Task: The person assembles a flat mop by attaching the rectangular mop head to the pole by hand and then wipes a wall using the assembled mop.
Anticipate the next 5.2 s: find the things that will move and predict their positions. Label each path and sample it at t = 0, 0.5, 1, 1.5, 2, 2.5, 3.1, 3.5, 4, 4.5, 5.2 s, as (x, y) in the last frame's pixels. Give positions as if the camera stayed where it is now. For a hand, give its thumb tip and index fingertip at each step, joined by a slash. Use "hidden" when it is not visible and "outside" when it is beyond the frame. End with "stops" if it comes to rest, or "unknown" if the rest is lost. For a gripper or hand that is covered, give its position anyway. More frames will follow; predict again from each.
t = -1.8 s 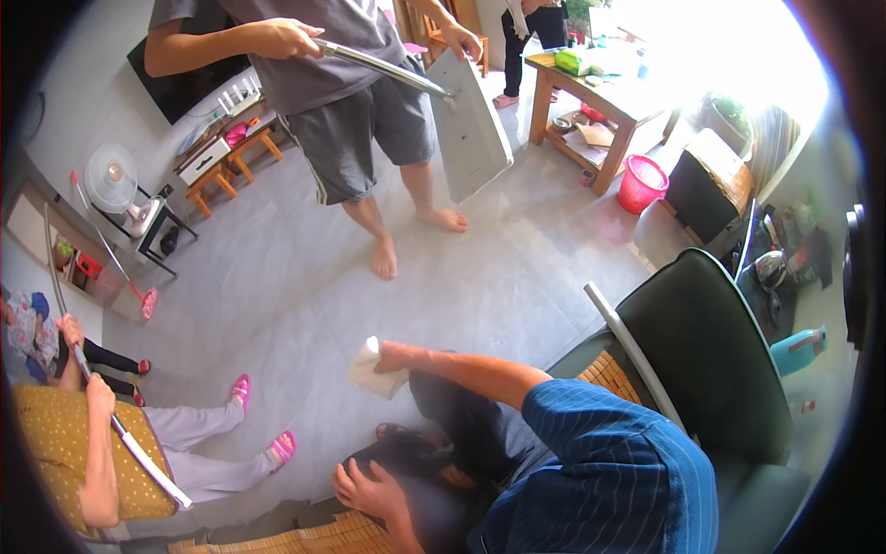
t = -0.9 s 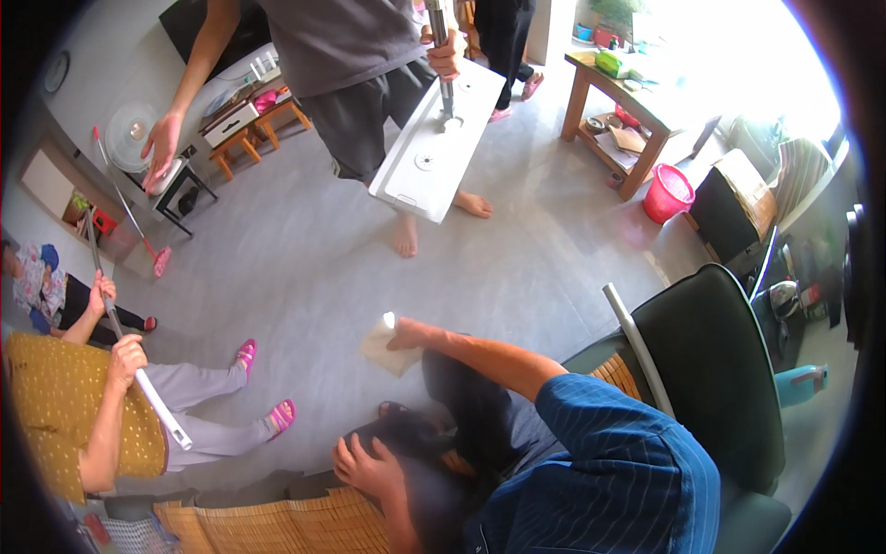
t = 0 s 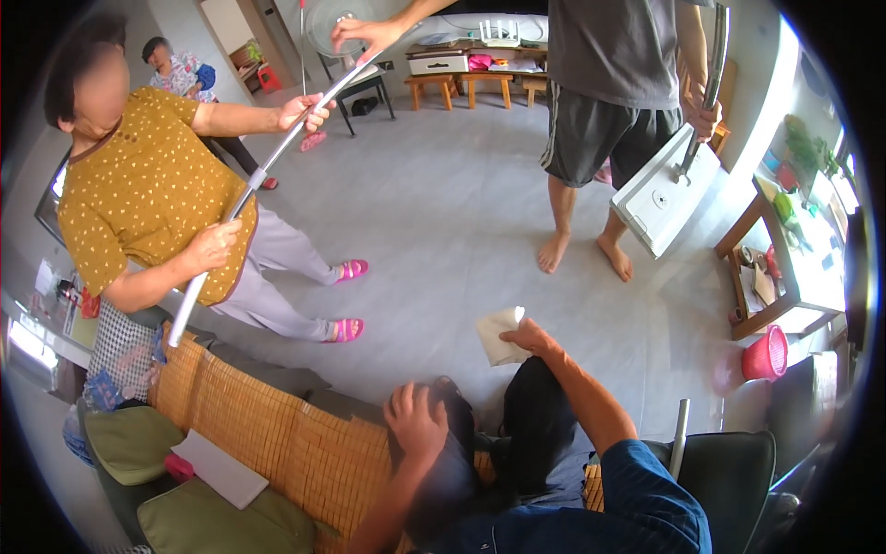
folded white cloth: (504, 335) (498, 336) (493, 335) stops
left hand: (440, 405)/(425, 390) (433, 407)/(417, 393) (427, 405)/(414, 393) (419, 403)/(405, 392) stops
right hand: (500, 337)/(505, 329) (495, 337)/(496, 326) (490, 336)/(494, 330) stops

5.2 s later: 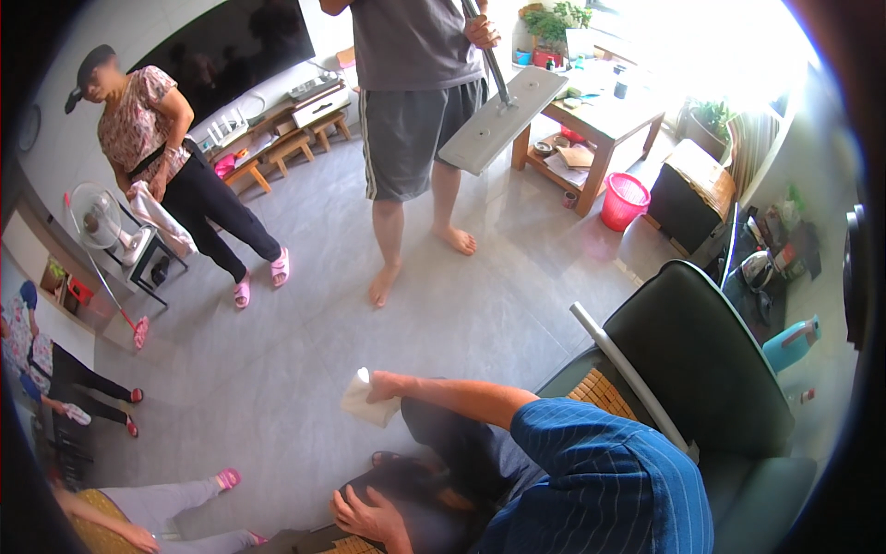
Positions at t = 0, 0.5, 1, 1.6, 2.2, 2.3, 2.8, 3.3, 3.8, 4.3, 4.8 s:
folded white cloth: (368, 397) (382, 383) (383, 383) (383, 384) (381, 385) (383, 384) (386, 386) (384, 385) (370, 400) stops
left hand: (367, 493)/(349, 493) (372, 483)/(350, 482) (379, 480)/(354, 480) (379, 480)/(355, 480) unknown
right hand: (367, 403)/(366, 395) (378, 390)/(371, 382) (380, 386)/(377, 379) (382, 387)/(378, 378) (381, 389)/(375, 379) (380, 388)/(375, 378) (382, 388)/(376, 380) (381, 387)/(378, 380) (369, 405)/(371, 397) stops

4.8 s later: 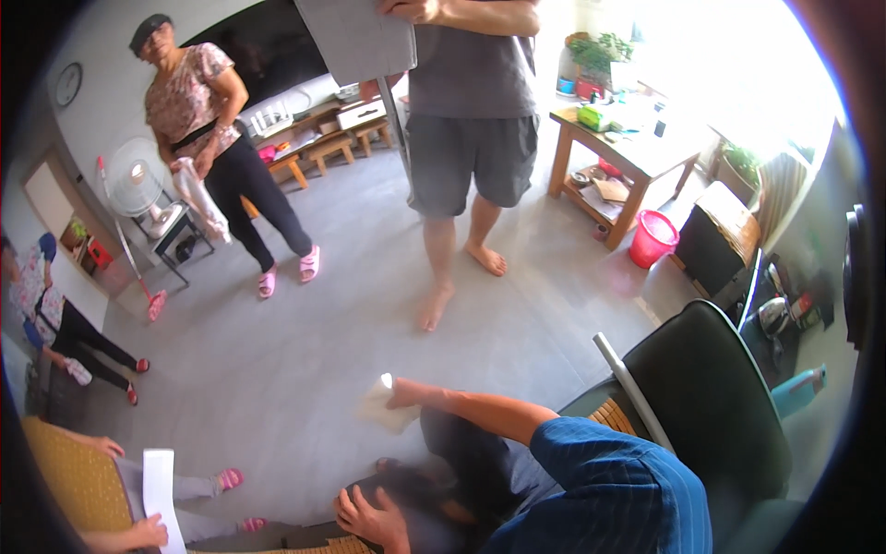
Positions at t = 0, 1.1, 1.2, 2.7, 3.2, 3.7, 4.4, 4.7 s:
left hand: (375, 494)/(354, 495) (387, 485)/(363, 485) (387, 484)/(364, 484) (384, 482)/(362, 484) stops
right hand: (384, 410)/(384, 402) (394, 399)/(388, 391) (394, 399)/(388, 391) (393, 399)/(387, 391) (394, 397)/(390, 387) stops

